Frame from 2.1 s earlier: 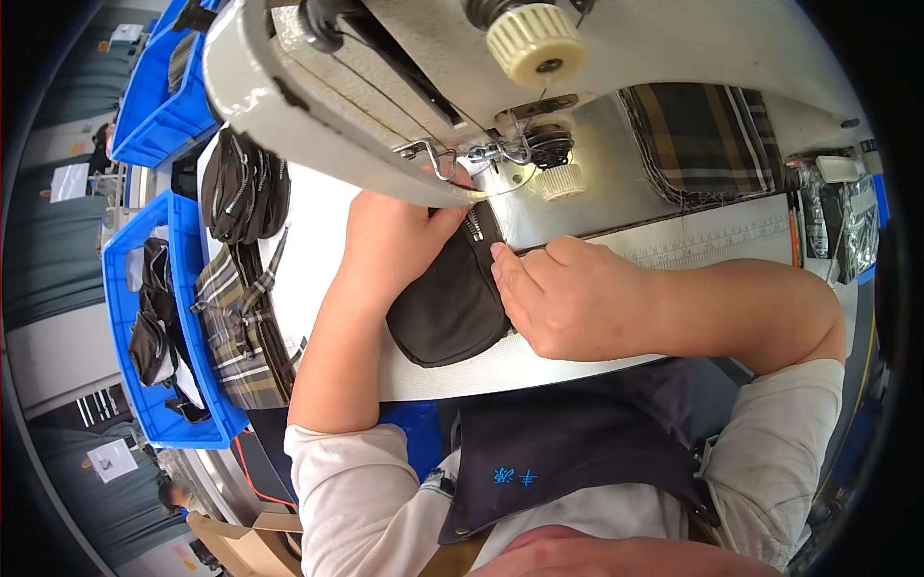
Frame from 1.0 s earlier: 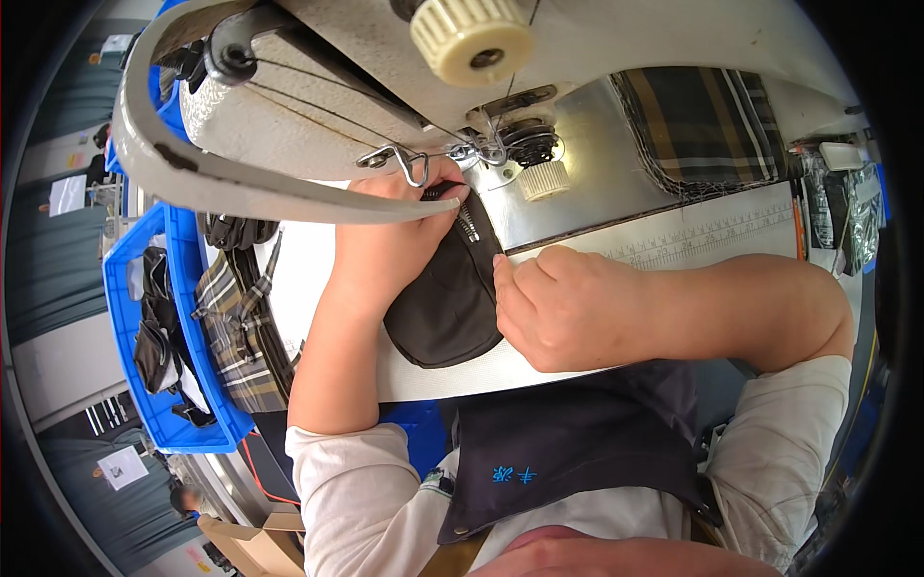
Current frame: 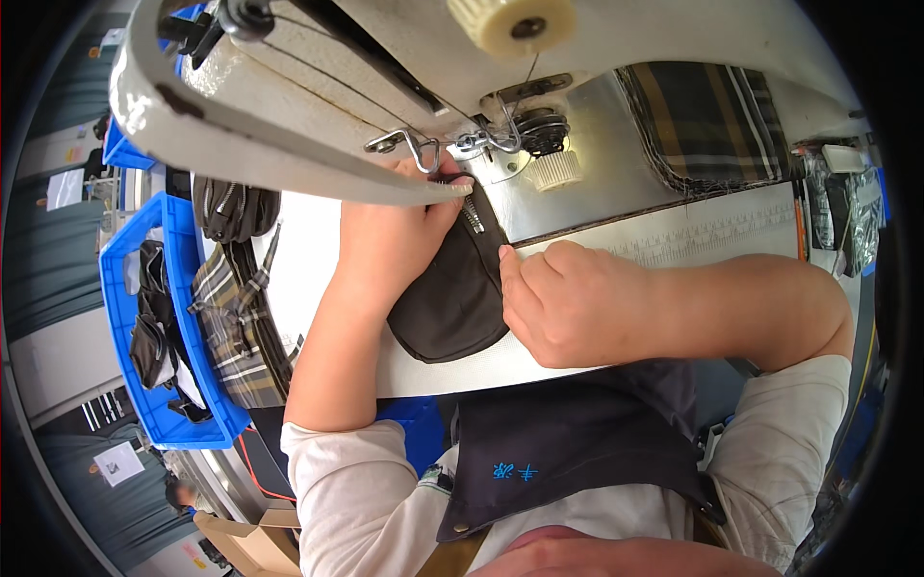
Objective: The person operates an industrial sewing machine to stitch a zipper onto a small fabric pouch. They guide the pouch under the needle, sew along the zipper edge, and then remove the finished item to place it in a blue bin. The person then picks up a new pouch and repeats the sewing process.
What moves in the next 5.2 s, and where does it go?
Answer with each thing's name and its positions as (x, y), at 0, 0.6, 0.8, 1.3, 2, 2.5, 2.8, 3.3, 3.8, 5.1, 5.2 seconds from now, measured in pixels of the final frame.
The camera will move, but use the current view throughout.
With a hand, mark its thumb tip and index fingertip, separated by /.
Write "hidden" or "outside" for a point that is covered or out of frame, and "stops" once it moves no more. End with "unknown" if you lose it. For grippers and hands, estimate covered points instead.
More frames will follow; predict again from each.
dark brown zippered fabric pouch: (449, 286) (441, 220) (439, 216) (429, 185) (434, 188) (425, 173) (425, 166) (428, 160) (418, 152) (407, 148) (406, 147)
left hand: (462, 190)/(438, 164) (460, 109)/(451, 96) (458, 100)/(446, 82) (480, 242)/(486, 182) (484, 236)/(494, 191) (473, 215)/(480, 163) (472, 203)/(480, 167) (475, 195)/(477, 169) (470, 175)/(474, 148) (472, 160)/(474, 138) (474, 159)/(472, 138)
right hand: (543, 305)/(524, 274) (545, 227)/(524, 204) (539, 228)/(537, 221) (547, 223)/(524, 198) (533, 266)/(545, 232) (538, 241)/(526, 213) (535, 245)/(519, 213) (533, 259)/(514, 224) (532, 241)/(508, 210) (521, 235)/(504, 200) (523, 235)/(504, 198)

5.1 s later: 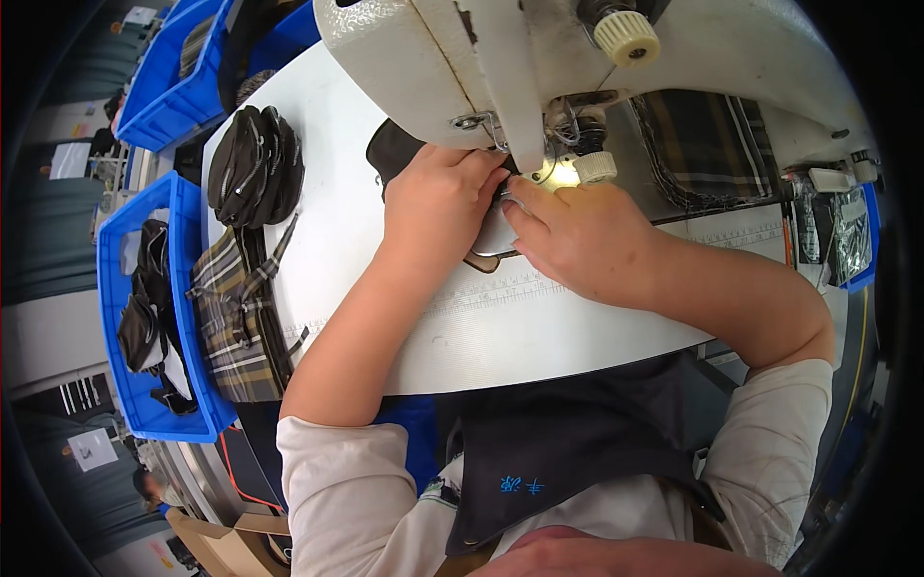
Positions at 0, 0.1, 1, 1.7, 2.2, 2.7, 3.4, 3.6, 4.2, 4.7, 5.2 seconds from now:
dark brown zippered fabric pouch: (436, 153) (436, 151) (434, 162) (439, 175) (436, 175) (438, 183) (442, 192) (442, 193) (452, 203) stops
left hand: (496, 170)/(500, 150) (498, 169)/(498, 149) (476, 214)/(475, 188) (487, 224)/(512, 187) (489, 214)/(502, 192) (488, 198)/(503, 175) (504, 232)/(504, 178) (499, 253)/(505, 182) (501, 257)/(512, 185) stops
right hand: (534, 245)/(522, 210) (536, 245)/(522, 208) (546, 235)/(524, 206) (542, 243)/(532, 224) (555, 243)/(528, 217) (539, 237)/(537, 226) (554, 225)/(539, 207) (557, 234)/(533, 212) (565, 251)/(536, 223) (568, 248)/(542, 223) (567, 241)/(549, 221)

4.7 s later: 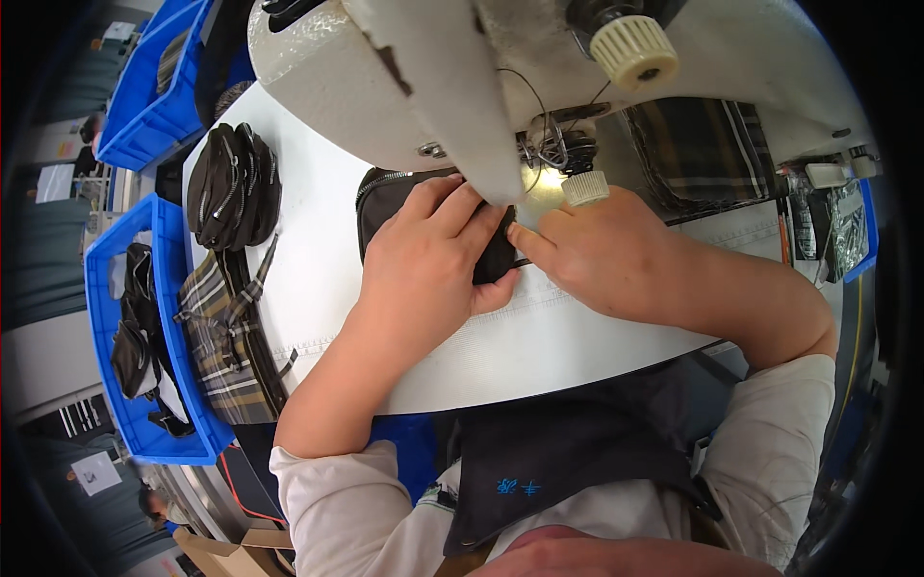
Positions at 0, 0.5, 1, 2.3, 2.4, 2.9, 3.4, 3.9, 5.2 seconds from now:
dark brown zippered fabric pouch: (436, 224) (434, 220) (432, 212) (428, 196) (427, 195) (428, 191) (429, 187) (424, 175) (427, 153)
left hand: (496, 271)/(498, 203) (491, 267)/(497, 196) (479, 235)/(492, 195) (480, 232)/(498, 184) (481, 231)/(497, 182) (481, 220)/(484, 184) (475, 215)/(487, 193) (478, 205)/(485, 172) (494, 183)/(484, 163)
right hand: (557, 257)/(529, 232) (555, 250)/(536, 230) (540, 277)/(522, 251) (537, 266)/(520, 233) (538, 264)/(520, 232) (540, 272)/(515, 237) (547, 276)/(521, 241) (551, 251)/(523, 220) (522, 171)/(526, 166)

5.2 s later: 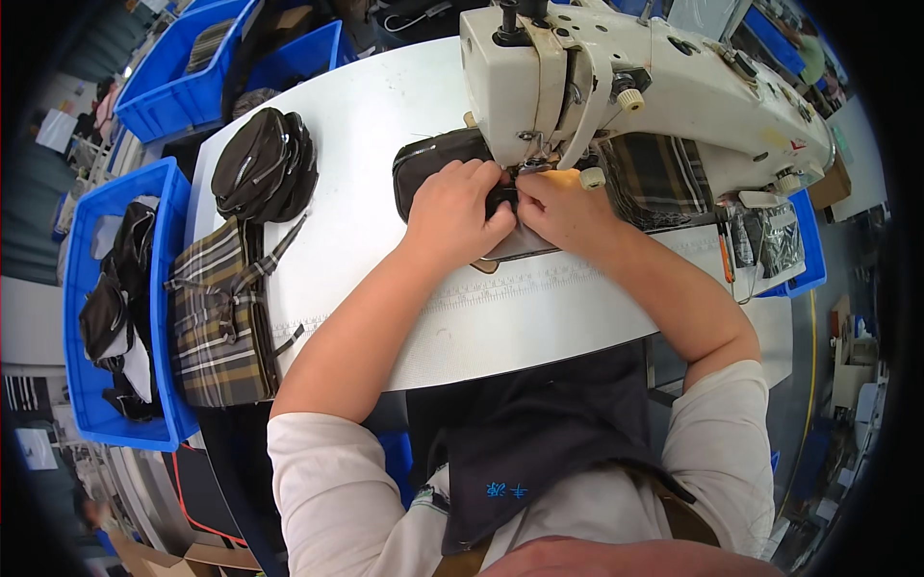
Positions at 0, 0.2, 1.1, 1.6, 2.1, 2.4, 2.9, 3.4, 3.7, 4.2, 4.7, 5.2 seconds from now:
left hand: (501, 201)/(495, 186) (493, 202)/(493, 181) (489, 198)/(490, 181) (490, 213)/(492, 178) (485, 204)/(490, 185) (492, 202)/(494, 182) (505, 195)/(502, 178) (489, 208)/(496, 187) (487, 209)/(497, 191) (483, 219)/(496, 202) (483, 222)/(499, 203) (489, 214)/(505, 195)
right hand: (522, 196)/(525, 193) (517, 202)/(520, 198) (515, 199)/(507, 184) (518, 204)/(512, 194) (516, 202)/(518, 197) (519, 204)/(520, 195) (521, 201)/(521, 189) (516, 202)/(518, 200) (527, 221)/(524, 215) (535, 248)/(529, 234) (537, 250)/(531, 236) (542, 236)/(527, 222)

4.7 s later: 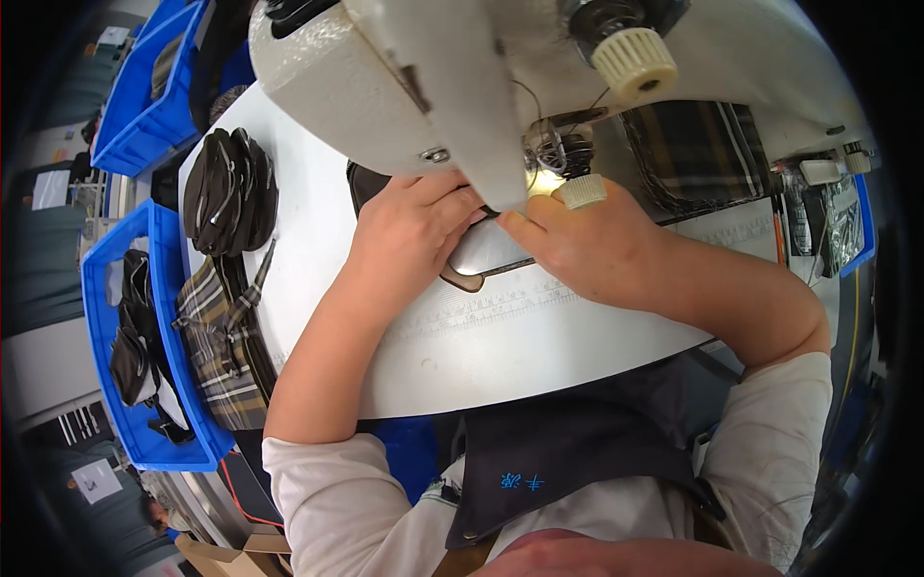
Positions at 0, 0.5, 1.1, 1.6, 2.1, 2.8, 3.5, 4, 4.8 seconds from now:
dark brown zippered fabric pouch: (417, 180) (416, 177) (414, 177) (412, 176) (411, 172) (409, 176) (418, 222) (427, 235) (439, 234)
left hand: (471, 214)/(487, 189) (476, 204)/(493, 178) (466, 195)/(479, 173) (460, 188)/(475, 170) (462, 187)/(478, 168) (472, 201)/(468, 167) (475, 255)/(477, 192) (464, 231)/(467, 202) (456, 207)/(482, 179)
right hand: (543, 243)/(533, 227) (549, 222)/(527, 208) (537, 225)/(504, 207) (534, 228)/(490, 201) (533, 225)/(493, 201) (533, 219)/(499, 196) (546, 241)/(509, 222) (530, 246)/(517, 234) (525, 254)/(530, 250)

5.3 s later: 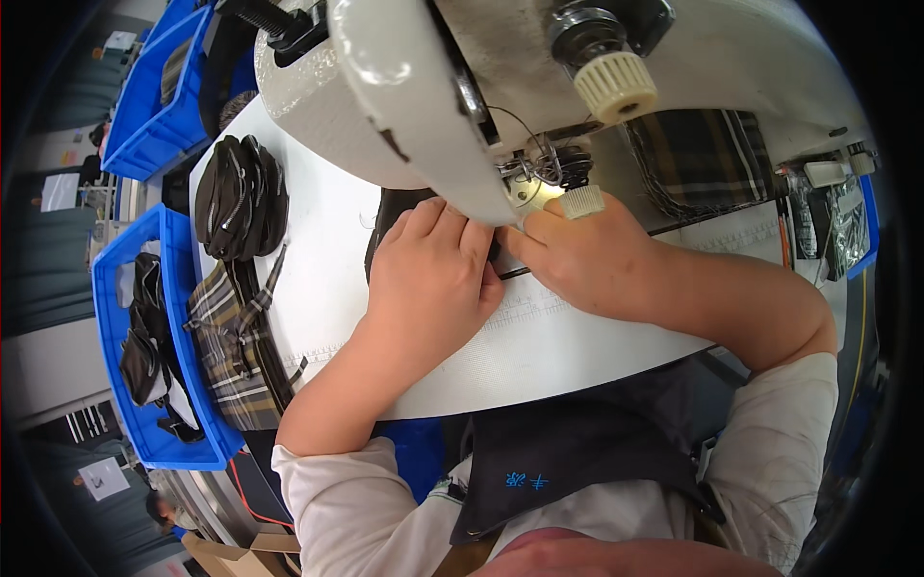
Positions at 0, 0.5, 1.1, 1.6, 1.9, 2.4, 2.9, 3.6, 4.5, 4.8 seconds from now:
left hand: (478, 269)/(490, 198) (471, 272)/(485, 217) (459, 239)/(487, 211) (467, 250)/(492, 217) (481, 253)/(493, 223) (467, 204)/(496, 182) (470, 215)/(491, 189) (473, 223)/(491, 192) (486, 281)/(498, 207) (477, 275)/(492, 213)
right hand: (537, 258)/(525, 242) (534, 258)/(509, 234) (532, 258)/(511, 236) (531, 258)/(524, 244) (537, 264)/(532, 252) (536, 263)/(541, 253) (533, 256)/(543, 247) (542, 244)/(533, 231) (550, 251)/(539, 238) (557, 255)/(528, 234)

